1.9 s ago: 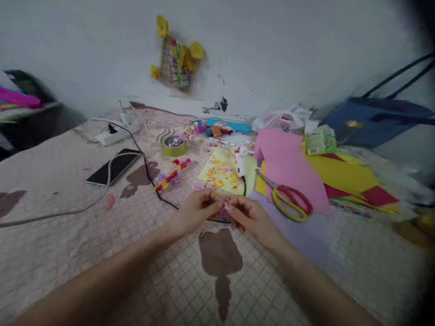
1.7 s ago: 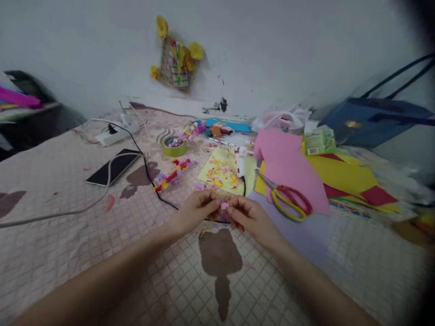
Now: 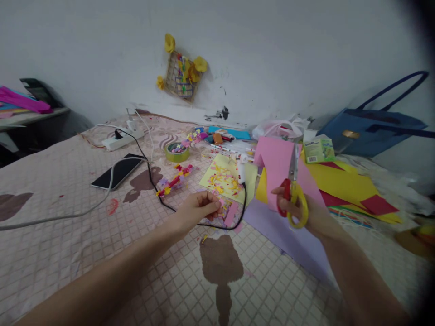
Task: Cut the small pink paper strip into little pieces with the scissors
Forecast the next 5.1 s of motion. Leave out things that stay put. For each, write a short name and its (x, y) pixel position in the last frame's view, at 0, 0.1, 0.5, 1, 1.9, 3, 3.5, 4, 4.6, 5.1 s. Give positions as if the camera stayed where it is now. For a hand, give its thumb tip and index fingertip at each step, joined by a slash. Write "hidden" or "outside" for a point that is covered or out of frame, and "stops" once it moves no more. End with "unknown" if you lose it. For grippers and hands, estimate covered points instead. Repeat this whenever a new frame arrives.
scissors with red and yellow handles: (293, 190) (279, 197) (252, 223) (244, 233) (252, 201) (246, 206) stops
left hand: (225, 203)/(219, 208) (226, 205)/(219, 209) (229, 227)/(225, 231) (209, 182)/(207, 188) (227, 227)/(231, 227) (205, 179)/(206, 190) (207, 188)/(205, 195) (195, 180)/(193, 189) (205, 188)/(210, 188) (206, 192)/(207, 192)
right hand: (276, 198)/(271, 194) (269, 200)/(260, 203) (258, 213)/(239, 241) (257, 225)/(239, 263) (248, 211)/(257, 201) (248, 215)/(255, 205) (243, 218)/(253, 210) (247, 216)/(255, 206) stops

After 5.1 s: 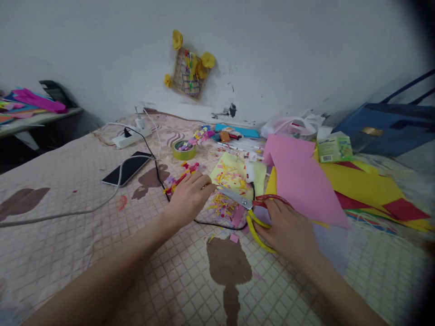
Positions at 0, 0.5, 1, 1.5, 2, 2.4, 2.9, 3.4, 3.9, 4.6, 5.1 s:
scissors with red and yellow handles: (253, 208) (252, 208) (252, 209) (255, 207) (257, 204) (264, 206) (255, 211) (260, 209) (269, 208) (269, 213) (263, 211)
small pink paper strip: (234, 238) (234, 238) (234, 238) (234, 238) (235, 236) (238, 226) (238, 222) (237, 218) (233, 211) (233, 211) (239, 222)
left hand: (214, 191)/(214, 191) (213, 189)/(210, 194) (208, 185)/(207, 189) (210, 189)/(205, 198) (237, 239)/(238, 238) (238, 228)/(236, 229) (242, 222)/(239, 219) (239, 218)/(232, 222) (239, 211)/(231, 217) (238, 209)/(229, 215) (246, 223)/(237, 228)
right hand: (256, 218)/(264, 208) (254, 218)/(262, 209) (253, 218)/(262, 210) (258, 216)/(267, 209) (259, 214)/(268, 205) (253, 214)/(254, 214) (240, 225)/(243, 212) (245, 216)/(245, 211) (256, 209)/(247, 210) (258, 209)/(252, 220) (242, 220)/(243, 217)

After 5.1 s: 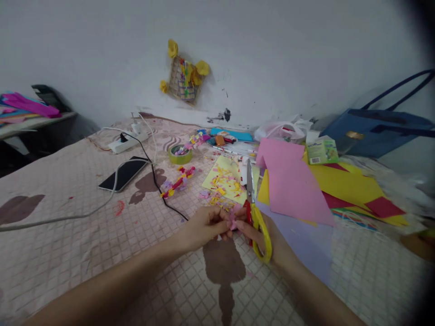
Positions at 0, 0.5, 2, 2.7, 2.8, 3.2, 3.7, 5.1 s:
scissors with red and yellow handles: (254, 213) (256, 216) (244, 228) (243, 228) (243, 228) (241, 230) (241, 230) (244, 227)
small pink paper strip: (232, 224) (233, 226) (220, 189) stops
left hand: (239, 225)/(231, 230) (238, 226)/(229, 229) (219, 187)/(217, 193) stops
right hand: (235, 222)/(236, 219) (236, 226)/(238, 222) (234, 231)/(238, 243) (233, 233)/(237, 244) (234, 233)/(238, 245) (229, 235)/(236, 244) (230, 234)/(235, 243) (235, 232)/(240, 245)

